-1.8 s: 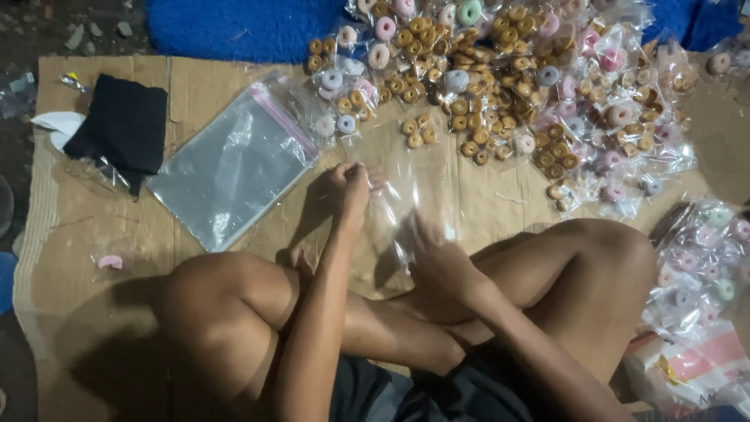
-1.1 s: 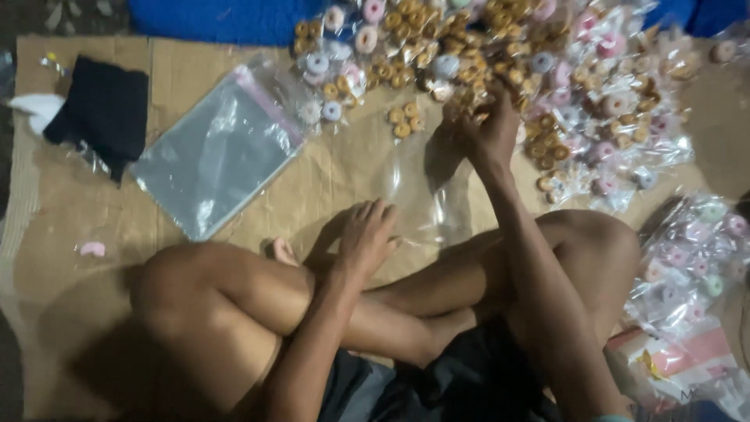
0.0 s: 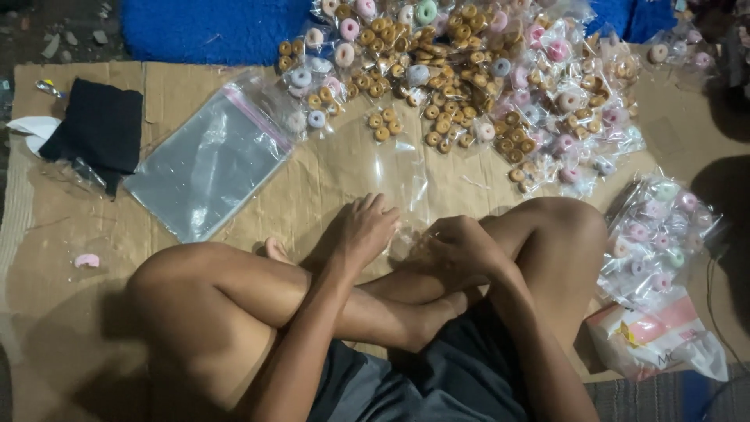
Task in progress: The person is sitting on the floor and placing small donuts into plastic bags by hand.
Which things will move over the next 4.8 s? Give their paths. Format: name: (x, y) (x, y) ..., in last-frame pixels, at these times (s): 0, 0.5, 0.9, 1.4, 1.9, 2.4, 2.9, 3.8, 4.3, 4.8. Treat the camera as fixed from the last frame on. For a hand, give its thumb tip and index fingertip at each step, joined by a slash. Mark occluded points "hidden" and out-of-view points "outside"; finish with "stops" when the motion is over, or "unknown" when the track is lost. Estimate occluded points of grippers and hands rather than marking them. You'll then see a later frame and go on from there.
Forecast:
clear plastic bag: (389, 182) (388, 173) (381, 173) (373, 168) (370, 165) (374, 170) (367, 175) (379, 177) stops
packet of brown mini donuts: (424, 244) (427, 205) (400, 181) (376, 161) (351, 136) (340, 141) (335, 137) (348, 139) stops
packet of brown mini donuts: hidden hidden hidden hidden hidden (435, 131) (435, 131) (435, 131) (440, 130) (448, 152)
left hand: (395, 225)/(391, 221) (394, 205)/(393, 208) (400, 202)/(397, 204) (403, 204)/(400, 206) (397, 196)/(393, 200) (338, 169)/(329, 167) (331, 165)/(334, 165) (329, 142)/(330, 146) (384, 213)/(372, 188) (386, 225)/(384, 221)
right hand: (431, 244)/(430, 244) (427, 206)/(431, 197) (420, 205)/(422, 180) (404, 206)/(387, 186) (368, 186)/(349, 149) (369, 196)/(351, 161) (353, 184)/(334, 157) (407, 251)/(392, 225) (433, 157)/(439, 125) (441, 157)/(458, 136)

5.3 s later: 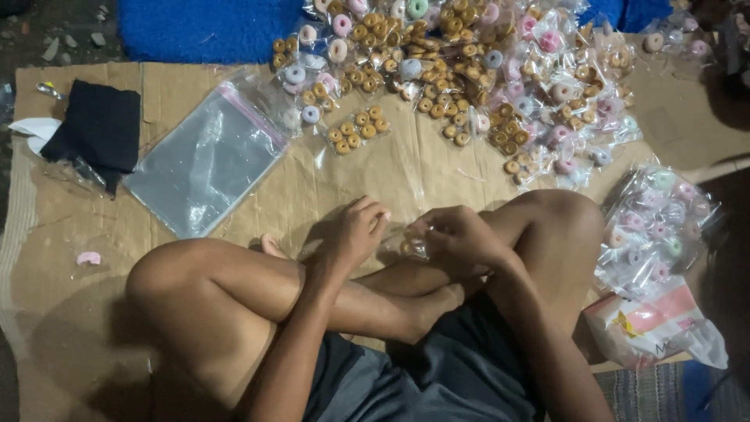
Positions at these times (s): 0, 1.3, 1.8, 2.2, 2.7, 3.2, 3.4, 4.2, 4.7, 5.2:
clear plastic bag: (375, 176) (375, 171) (377, 166) (379, 162) (378, 177) (380, 178) (383, 178) (391, 163) (391, 163) (388, 170)
packet of brown mini donuts: (414, 244) (407, 193) (392, 166) (384, 143) (393, 150) stops
wrapped pale pink donut: hidden hidden hidden hidden hidden (416, 205) (416, 205) (412, 175) (451, 177) (459, 100)
wrapped pink donut: hidden hidden hidden hidden hidden (562, 303) (562, 303) (527, 263) (461, 179) hidden
left hand: (386, 215)/(386, 218) (400, 209)/(399, 207) (400, 202)/(397, 203) (381, 183)/(377, 185) (341, 178)/(339, 179) (337, 161)/(335, 164) (336, 162)/(336, 164) (413, 185)/(414, 165) (434, 192)/(431, 172) (411, 201)/(398, 185)
right hand: (424, 236)/(415, 234) (412, 228)/(392, 184) (393, 204)/(388, 179) (379, 184)/(385, 152) (385, 192)/(370, 161) (388, 218)/(378, 161) (406, 256)/(392, 207) (520, 266)/(533, 250) (463, 170)/(460, 149) (537, 126)/(548, 110)

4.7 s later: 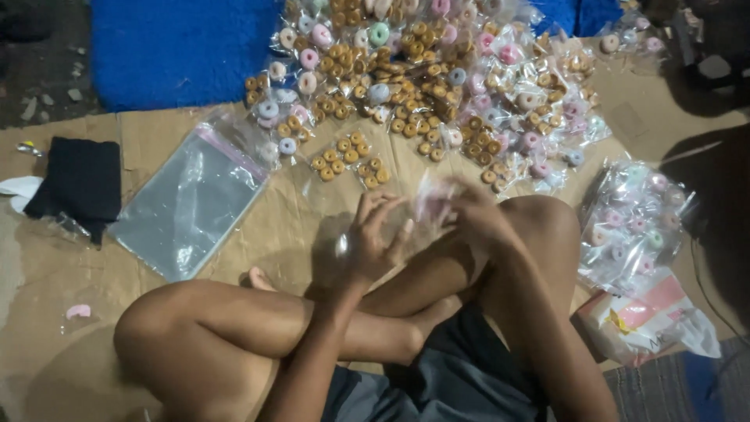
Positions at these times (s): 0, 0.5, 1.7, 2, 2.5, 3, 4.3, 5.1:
clear plastic bag: (366, 193) (364, 203) (365, 199) (362, 199) (355, 199) (343, 205) (343, 204) (339, 198)
packet of brown mini donuts: hidden (501, 142) (410, 243) (400, 226) (396, 220) (376, 210) (335, 207) (334, 191)
wrapped pale pink donut: (429, 202) (430, 125) stops
left hand: (410, 223)/(406, 202) (391, 231)/(376, 216) (377, 235)/(375, 239) (377, 225)/(377, 229) (384, 226)/(385, 227) (353, 211)/(349, 214) (323, 216)/(301, 193) (319, 214)/(296, 206)
right hand: (437, 197)/(432, 176) (509, 139)/(518, 123) (416, 242)/(408, 231) (404, 238)/(402, 212) (392, 239)/(392, 206) (391, 239)/(376, 206) (367, 249)/(340, 217) (350, 242)/(325, 209)

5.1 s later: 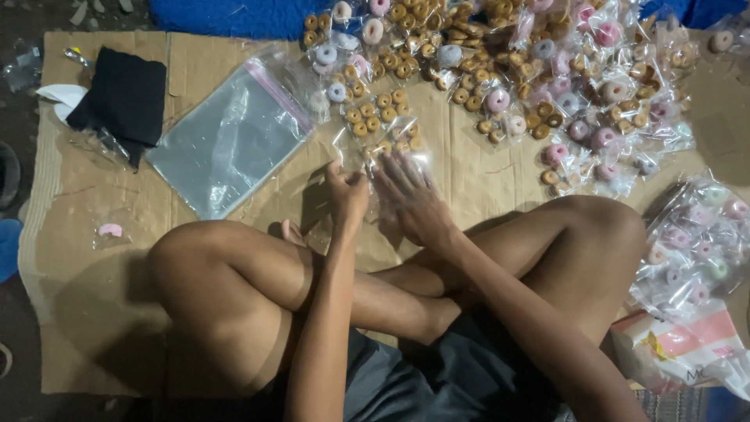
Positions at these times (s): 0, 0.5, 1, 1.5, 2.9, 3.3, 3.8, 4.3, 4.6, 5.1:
clear plastic bag: (384, 162) (383, 163) (388, 162) (393, 163) (407, 156) (408, 157) (410, 161) stops
packet of brown mini donuts: (408, 137) (408, 137) (409, 130) (413, 131) (422, 131) stops
packet of brown mini donuts: (377, 154) (377, 144) (395, 146) stops
packet of brown mini donuts: (544, 120) (544, 120) (544, 120) (544, 120) (546, 127) (551, 143) (444, 222) (430, 188) (425, 185) (423, 182)
wrapped pink donut: hidden hidden hidden hidden hidden hidden hidden (445, 195) (451, 196) (572, 118)
left hand: (360, 174)/(338, 162) (357, 168)/(333, 162) (366, 166)/(349, 157) (366, 166)/(356, 159) (410, 225)/(404, 199) (416, 212)/(417, 201) (421, 197)/(420, 195) (425, 194)/(426, 192) stops
right hand: (388, 208)/(370, 169) (390, 209)/(383, 156) (390, 194)/(394, 152) (390, 193)/(399, 153) (538, 126)/(553, 126) (554, 143)/(581, 117) (460, 221)/(450, 208) (452, 225)/(451, 200) (445, 226)/(447, 194) (576, 180)/(580, 160)

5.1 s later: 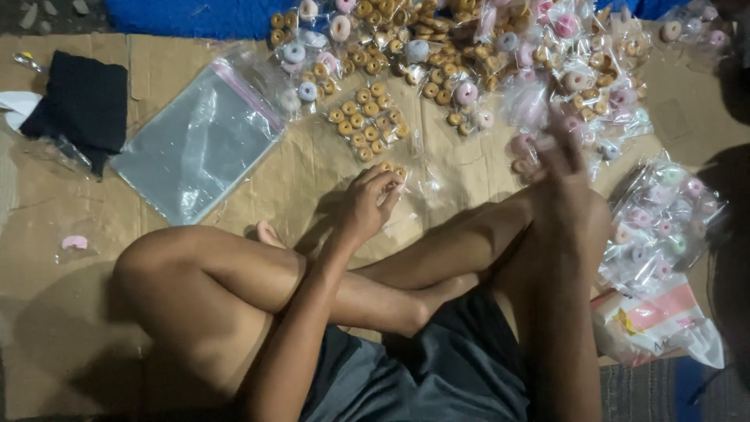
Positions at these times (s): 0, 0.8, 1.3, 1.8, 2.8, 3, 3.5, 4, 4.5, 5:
packet of brown mini donuts: (393, 175) (394, 163) (403, 153) stops
packet of brown mini donuts: hidden hidden hidden hidden (464, 85) (458, 86) (483, 144) (412, 204) (397, 189) (377, 168)
left hand: (395, 191)/(398, 186) (361, 172)/(346, 167) (354, 187)/(351, 191) (350, 185)/(348, 189) (371, 183)/(359, 182) (392, 210)/(385, 189) (395, 198)/(391, 196) (390, 189)/(388, 194) (394, 196)/(388, 199) (352, 186)/(345, 187)
right hand: (538, 166)/(541, 146) (403, 210)/(397, 171) (399, 216)/(391, 174) (398, 201)/(395, 162) (448, 109)/(449, 94) (465, 95)/(465, 96) (509, 142)/(501, 155) (419, 211)/(418, 203) (406, 220)/(398, 212) (397, 216)/(373, 175)

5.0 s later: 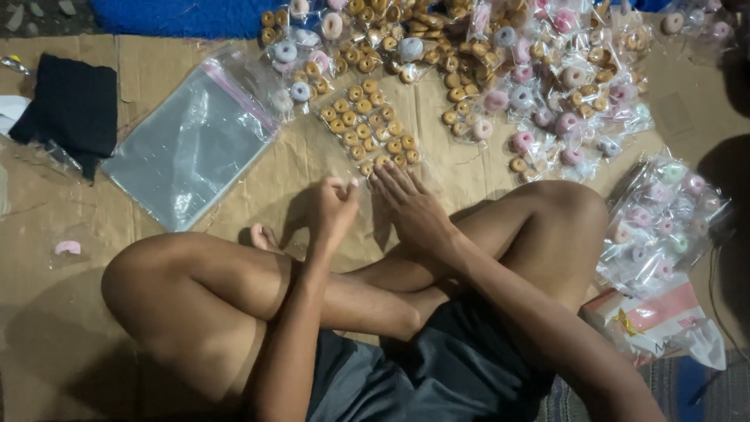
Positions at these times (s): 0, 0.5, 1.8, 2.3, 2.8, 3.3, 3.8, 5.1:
packet of brown mini donuts: (457, 118) (457, 118) (444, 197) (408, 194) (420, 172) (426, 170) (424, 172) (406, 169)
left hand: (350, 186)/(343, 187) (347, 182)/(336, 175) (400, 195)/(396, 193) (406, 194)/(400, 193) (404, 196)/(399, 195) (389, 185)/(381, 187) (360, 199)/(356, 207) (348, 197)/(345, 205)
right hand: (395, 216)/(371, 175) (398, 222)/(386, 182) (445, 202)/(448, 202) (416, 219)/(411, 203) (420, 216)/(415, 181) (421, 219)/(419, 174) (417, 228)/(429, 185) (446, 121)/(456, 99)

